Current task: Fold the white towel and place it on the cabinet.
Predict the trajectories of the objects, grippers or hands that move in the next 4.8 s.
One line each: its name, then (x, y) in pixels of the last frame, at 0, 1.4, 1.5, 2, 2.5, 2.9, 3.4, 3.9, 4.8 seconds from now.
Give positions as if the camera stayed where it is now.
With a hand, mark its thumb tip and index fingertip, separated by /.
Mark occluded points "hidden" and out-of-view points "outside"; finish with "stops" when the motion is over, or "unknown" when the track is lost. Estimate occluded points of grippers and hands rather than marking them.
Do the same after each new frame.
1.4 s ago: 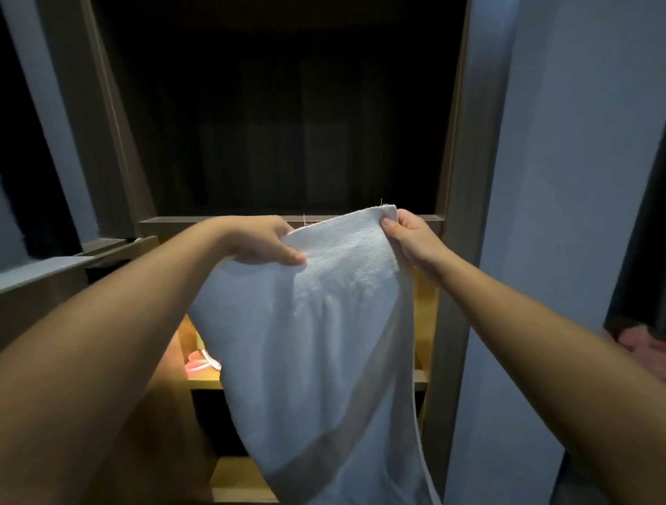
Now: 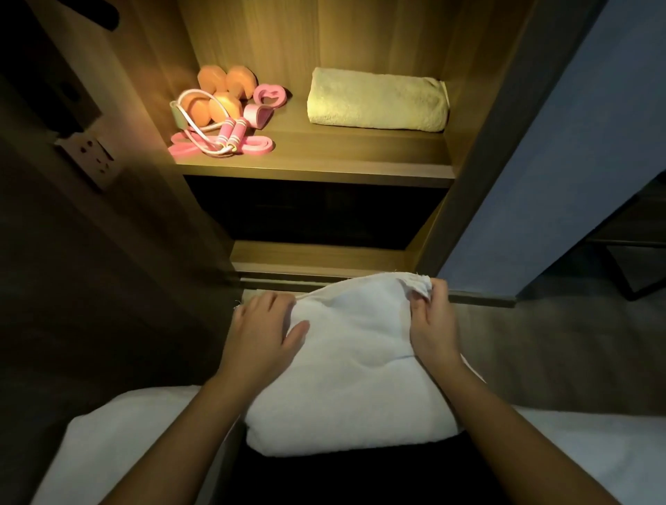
white towel: (349, 370) (346, 374) (346, 374) (347, 362) (355, 298) (381, 205) (388, 198) (389, 199) (411, 224)
left hand: (307, 318)/(300, 304) (267, 343)/(268, 326) (266, 349)/(269, 337) (259, 306)/(253, 309) (221, 244)/(215, 248) (195, 71)/(160, 74) (205, 46)/(207, 47) (186, 40)/(183, 56) (247, 146)/(285, 128)
right hand: (411, 290)/(417, 284) (419, 293)/(422, 283) (418, 293)/(420, 284) (431, 286)/(436, 278) (479, 203)/(475, 194) outside outside outside outside

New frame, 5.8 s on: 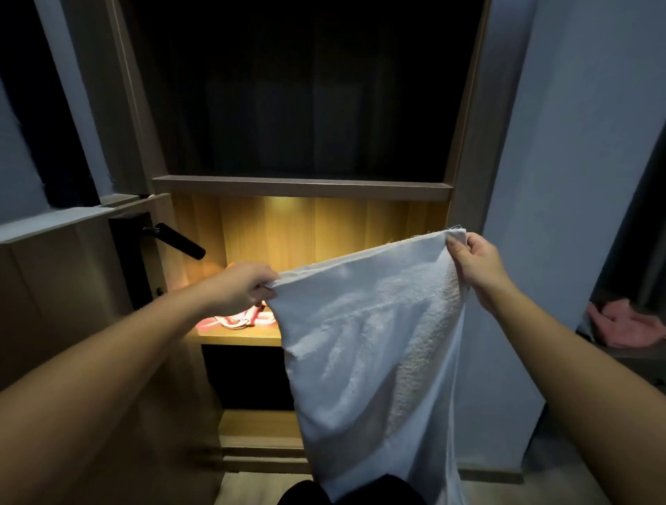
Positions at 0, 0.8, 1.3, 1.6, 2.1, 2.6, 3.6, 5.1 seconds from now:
white towel: (377, 359) (352, 299) (341, 302) (353, 311) (376, 306) (337, 306) (340, 296) outside
left hand: (274, 292)/(276, 299) (269, 194)/(261, 201) (260, 155)/(263, 166) (287, 194)/(280, 189) (283, 225)/(277, 219) (247, 172)/(256, 184) (256, 174)/(266, 186) (134, 297)/(167, 358)
right hand: (445, 234)/(443, 244) (432, 183)/(436, 198) (425, 161)/(423, 170) (432, 175)/(427, 183) (430, 166)/(423, 178) (434, 179)/(429, 195) (423, 182)/(422, 194) outside

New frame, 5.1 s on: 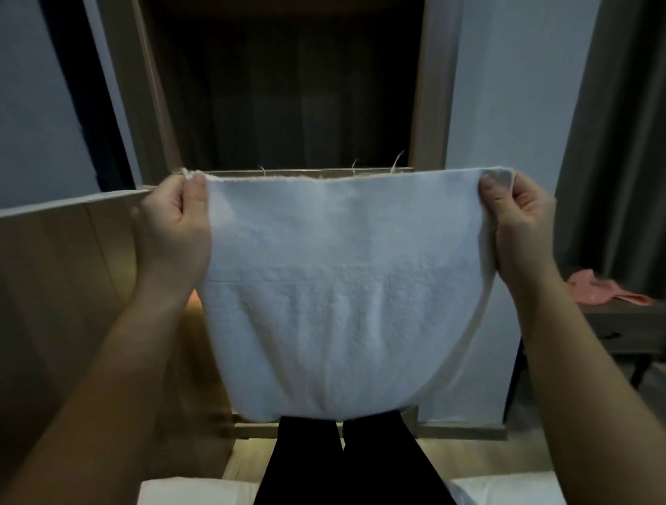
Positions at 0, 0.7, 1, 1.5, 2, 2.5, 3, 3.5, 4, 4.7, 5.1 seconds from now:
white towel: (343, 302) (347, 416) (343, 437) (346, 456) (343, 446) (347, 482) (345, 466) (343, 463) (348, 475) (351, 477) (349, 453)
left hand: (196, 174)/(209, 211) (264, 316)/(266, 336) (266, 345)/(268, 365) (283, 385)/(278, 402) (281, 411)/(275, 427) (278, 443)/(273, 457) (286, 406)/(280, 389) (288, 389)/(284, 380) (281, 397)/(281, 407) (314, 366)/(308, 381) (323, 372)/(318, 392)
right hand: (485, 174)/(477, 188) (405, 317)/(404, 330) (391, 337)/(392, 345) (388, 372)/(392, 393) (401, 395)/(401, 415) (417, 429)/(418, 453) (402, 404)/(398, 399) (390, 380)/(391, 371) (395, 394)/(394, 406) (370, 364)/(380, 380) (346, 365)/(351, 390)

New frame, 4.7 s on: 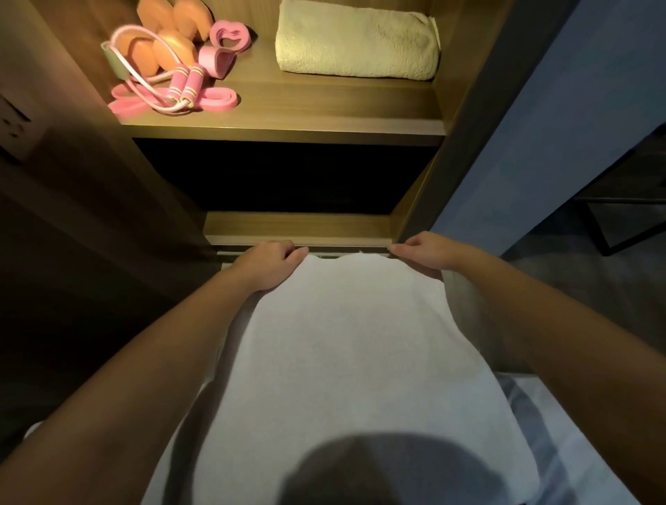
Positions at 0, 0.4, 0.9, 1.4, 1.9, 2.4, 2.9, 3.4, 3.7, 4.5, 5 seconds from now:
white towel: (354, 385) (352, 364) (346, 343) (342, 216) (336, 116) (340, 71) (343, 238) (377, 292) (360, 393) (354, 384) (348, 325)
left hand: (304, 248)/(296, 261) (318, 252)/(311, 274) (299, 276)/(293, 271) (225, 116)/(208, 72) outside outside outside outside/(79, 75) (183, 191)/(179, 199) (257, 275)/(247, 286) (231, 183)/(230, 184)
right hand: (387, 243)/(396, 258) (352, 246)/(355, 271) (386, 274)/(382, 271) (457, 126)/(467, 100) outside outside (578, 67)/(515, 114) outside/(576, 156) (524, 217)/(495, 241) (421, 275)/(421, 291) (447, 182)/(438, 181)

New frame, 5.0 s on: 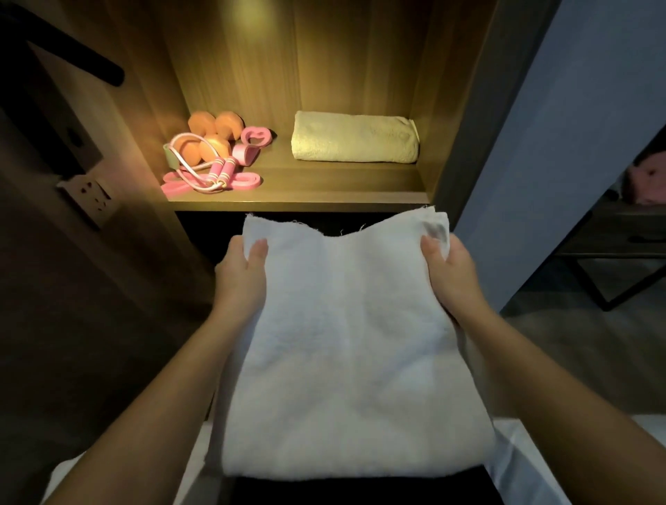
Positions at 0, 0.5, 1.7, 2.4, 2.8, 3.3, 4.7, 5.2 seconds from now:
white towel: (352, 354) (353, 227) (367, 435) (357, 408) (356, 405) (362, 403) (360, 441) (359, 446)
left hand: (260, 238)/(258, 241) (229, 152)/(235, 156) (261, 311)/(252, 315) (278, 327)/(272, 349) (262, 358)/(256, 367) (312, 334)/(302, 312) (273, 334)/(266, 359) (270, 322)/(266, 344)
right hand: (423, 234)/(418, 235) (464, 158)/(463, 162) (436, 313)/(436, 320) (414, 317)/(412, 335) (439, 346)/(444, 359) (394, 332)/(400, 313) (419, 330)/(417, 348) (413, 319)/(421, 337)

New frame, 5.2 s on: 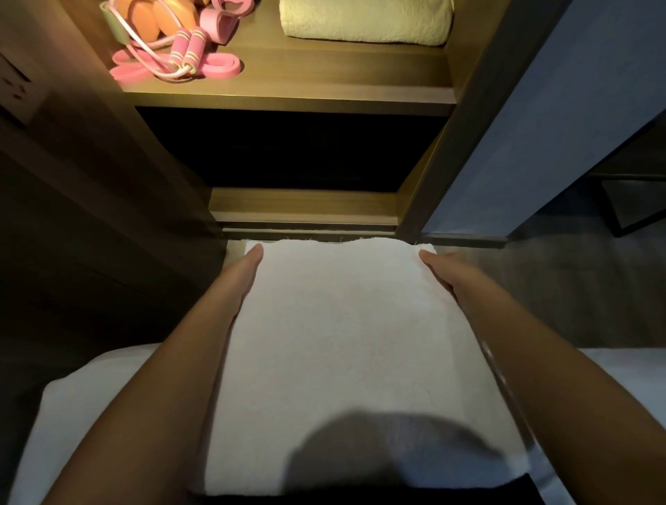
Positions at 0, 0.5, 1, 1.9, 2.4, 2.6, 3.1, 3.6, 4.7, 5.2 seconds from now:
white towel: (354, 370) (354, 365) (348, 328) (339, 323) (343, 327) (347, 329) (340, 328) (343, 330) (340, 323) (347, 322)
left hand: (259, 246)/(257, 269) (256, 250)/(251, 264) (246, 262)/(245, 275) (227, 347)/(228, 358) (260, 382)/(260, 346) (258, 356)/(262, 310) (238, 369)/(247, 357) (264, 313)/(282, 324) (229, 341)/(230, 364) (324, 319)/(309, 281)
right hand: (421, 247)/(427, 265) (429, 246)/(434, 263) (430, 251)/(438, 263) (376, 295)/(382, 265) (304, 301)/(307, 266) (305, 297)/(307, 265) (301, 300)/(304, 266) (303, 300)/(305, 266) (297, 303)/(300, 268) (368, 307)/(384, 269)

